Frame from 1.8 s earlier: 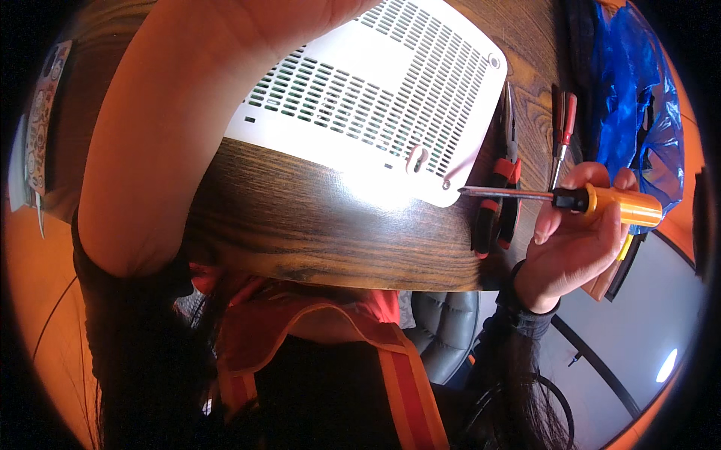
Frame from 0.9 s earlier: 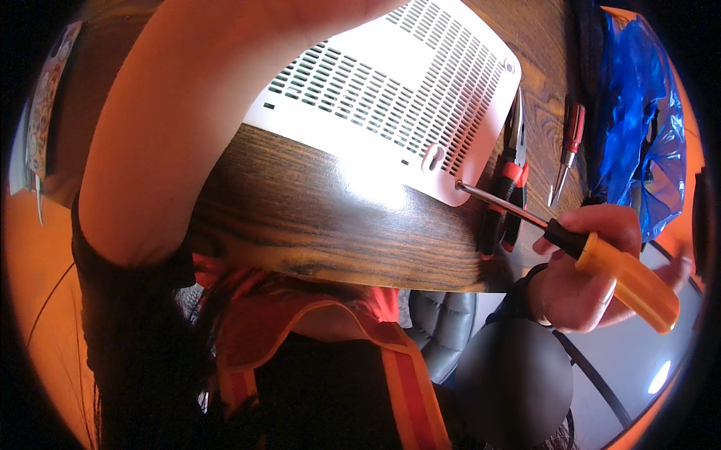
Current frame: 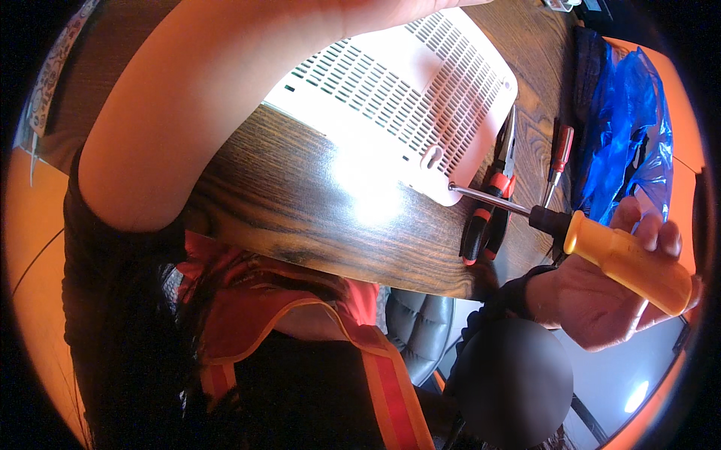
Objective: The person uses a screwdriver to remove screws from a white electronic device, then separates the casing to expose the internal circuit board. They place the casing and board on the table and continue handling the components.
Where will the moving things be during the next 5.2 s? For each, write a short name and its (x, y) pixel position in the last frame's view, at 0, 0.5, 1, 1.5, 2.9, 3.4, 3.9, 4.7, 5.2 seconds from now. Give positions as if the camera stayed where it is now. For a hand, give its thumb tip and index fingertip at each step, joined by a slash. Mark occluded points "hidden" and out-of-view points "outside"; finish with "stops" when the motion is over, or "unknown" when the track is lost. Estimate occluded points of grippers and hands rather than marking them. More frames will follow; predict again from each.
yellow-handled screwdriver: (566, 228) (566, 231) (567, 231) (569, 224) (584, 218) (570, 240) (512, 220) (530, 177) (540, 166)

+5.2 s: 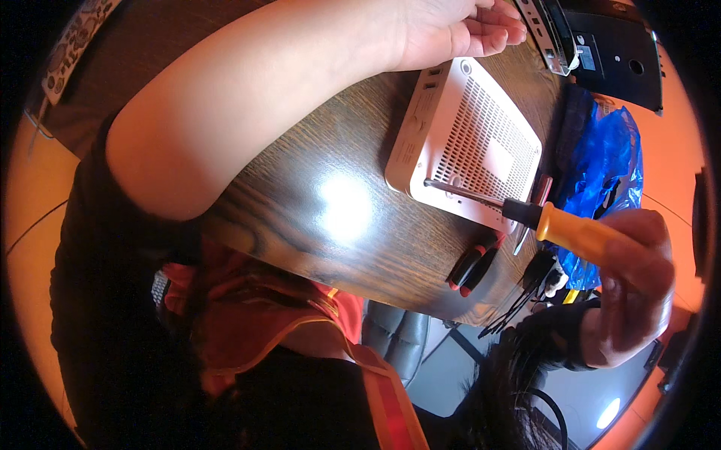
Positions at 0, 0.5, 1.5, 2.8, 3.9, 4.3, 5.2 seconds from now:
yellow-handled screwdriver: (536, 218) (528, 227) (534, 215) (536, 224) (541, 221) (534, 233) (534, 224)
left hand: (492, 28)/(509, 23) (480, 40)/(502, 20) (479, 46)/(504, 26) (481, 46)/(503, 27) (501, 138)/(508, 127) (506, 135)/(507, 126) (506, 131)/(510, 125)
right hand: (597, 278)/(607, 238) (571, 300)/(587, 266) (629, 279)/(651, 241) (635, 279)/(652, 225) (599, 280)/(625, 220) (610, 286)/(649, 219) (604, 276)/(621, 222)

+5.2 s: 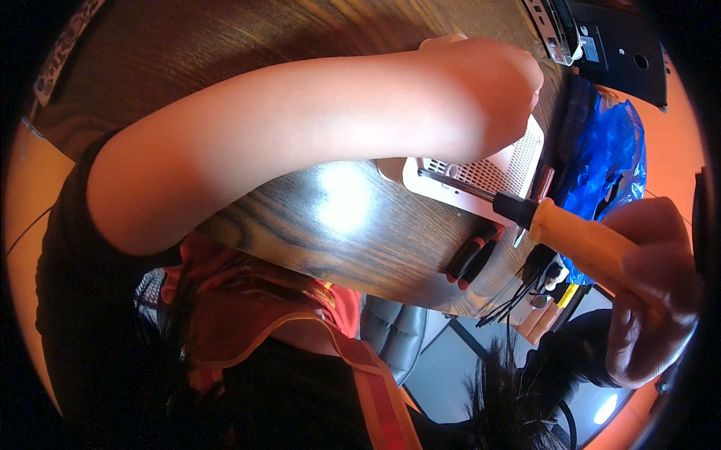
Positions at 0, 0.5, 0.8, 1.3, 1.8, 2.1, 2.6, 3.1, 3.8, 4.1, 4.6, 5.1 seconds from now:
yellow-handled screwdriver: (534, 217) (535, 214) (532, 216) (540, 203) (538, 204) (541, 210) (541, 206) (543, 210) (544, 208) (598, 236) (552, 116) (534, 61)
left hand: (506, 119)/(510, 113) (484, 132)/(493, 118) (498, 116)/(500, 110) (487, 117)/(494, 107) (502, 112)/(507, 106) (496, 120)/(498, 110) (490, 114)/(494, 110) (495, 112)/(494, 109) (503, 104)/(500, 103) (515, 81)/(518, 97) outside outside
right hand: (606, 276)/(626, 219) (566, 283)/(584, 235) (579, 287)/(597, 233) (598, 269)/(625, 207) (598, 274)/(634, 205) (593, 281)/(629, 206) (594, 261)/(623, 200) (608, 252)/(636, 197) (604, 260)/(626, 208) (629, 268)/(640, 231) (557, 151)/(560, 137) (434, 225)/(478, 100)

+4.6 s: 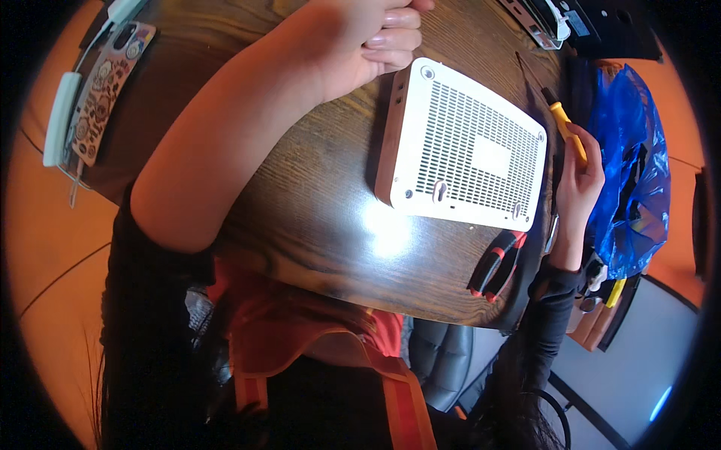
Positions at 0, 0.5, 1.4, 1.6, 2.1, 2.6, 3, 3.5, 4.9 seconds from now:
yellow-handled screwdriver: (554, 107) (514, 57) stops
white vented panel with circuit board: (482, 153) (482, 153) (519, 117) (523, 112) (515, 109) (523, 109) (540, 85) (501, 90) (492, 98)
white plastic casing shell: (392, 137) (392, 137) (473, 134) (482, 135) (483, 136) (503, 130) (525, 100) (471, 118) (457, 128)
left hand: outside/(417, 4) (406, 1)/(422, 17) (469, 23)/(471, 74) (464, 16)/(472, 63) (437, 27)/(448, 62) (440, 38)/(468, 68) outside/(458, 29) (513, 114)/(487, 109) (486, 178)/(465, 160)
right hand: (569, 141)/(568, 126) (451, 240)/(462, 114) (505, 227)/(512, 92) (528, 219)/(519, 86) (528, 202)/(515, 76) (558, 168)/(508, 72) (559, 99)/(502, 43) (487, 71)/(457, 41) (479, 79)/(451, 49)

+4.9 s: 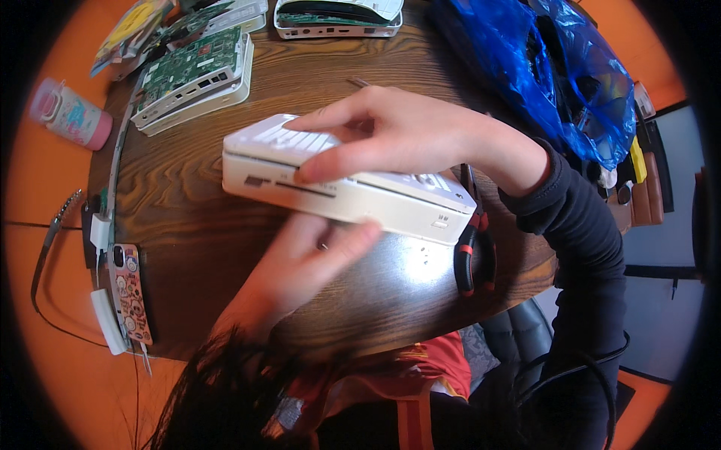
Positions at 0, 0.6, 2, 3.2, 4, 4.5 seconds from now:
red-handled screwdriver: hidden hidden (525, 185) (614, 206) (567, 309) (545, 242)
white vented panel with circuit board: (349, 154) (377, 118) (336, 159) (320, 218) (325, 216) (288, 159)
white plastic casing shell: (344, 198) (358, 142) (345, 218) (346, 297) (345, 298) (304, 231)
left hand: (376, 227)/(375, 209) (233, 216)/(251, 207) (268, 218)/(258, 188) (264, 326)/(248, 303) (271, 333)/(258, 305) (236, 282)/(206, 259)
right hand: (310, 170)/(304, 138) (330, 92)/(327, 123) (477, 105)/(442, 87) (642, 202)/(651, 162) (580, 299)/(652, 242) (502, 120)/(551, 33)

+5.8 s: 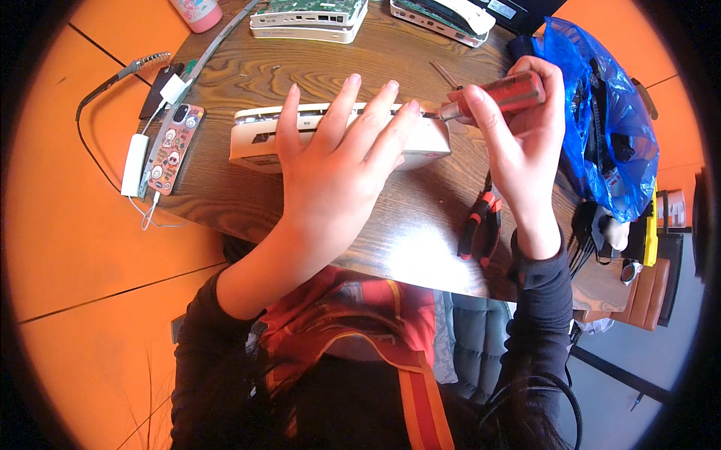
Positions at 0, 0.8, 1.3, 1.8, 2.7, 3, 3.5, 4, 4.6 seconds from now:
red-handled screwdriver: (470, 106) (505, 74) (486, 92) (503, 87) (523, 86) (520, 85) (529, 88) stops
white vented panel with circuit board: (344, 109) (384, 91) (394, 105) (394, 105) (393, 103) (408, 102) stops
white plastic casing shell: (340, 144) (346, 210) (361, 223) (356, 221) stops
left hand: (386, 156)/(406, 106) (398, 247)/(409, 221) (384, 283)/(401, 273) (357, 295)/(376, 286) (356, 101)/(339, 63) (371, 114)/(348, 72) (342, 83)/(358, 68) (341, 88)/(356, 70) (351, 94)/(363, 73)
right hand: (460, 86)/(499, 62) (518, 57)/(531, 51) (496, 70)/(498, 73) (510, 69)/(523, 58) (531, 107)/(586, 73) (558, 99)/(597, 77) (570, 105)/(597, 79) stops

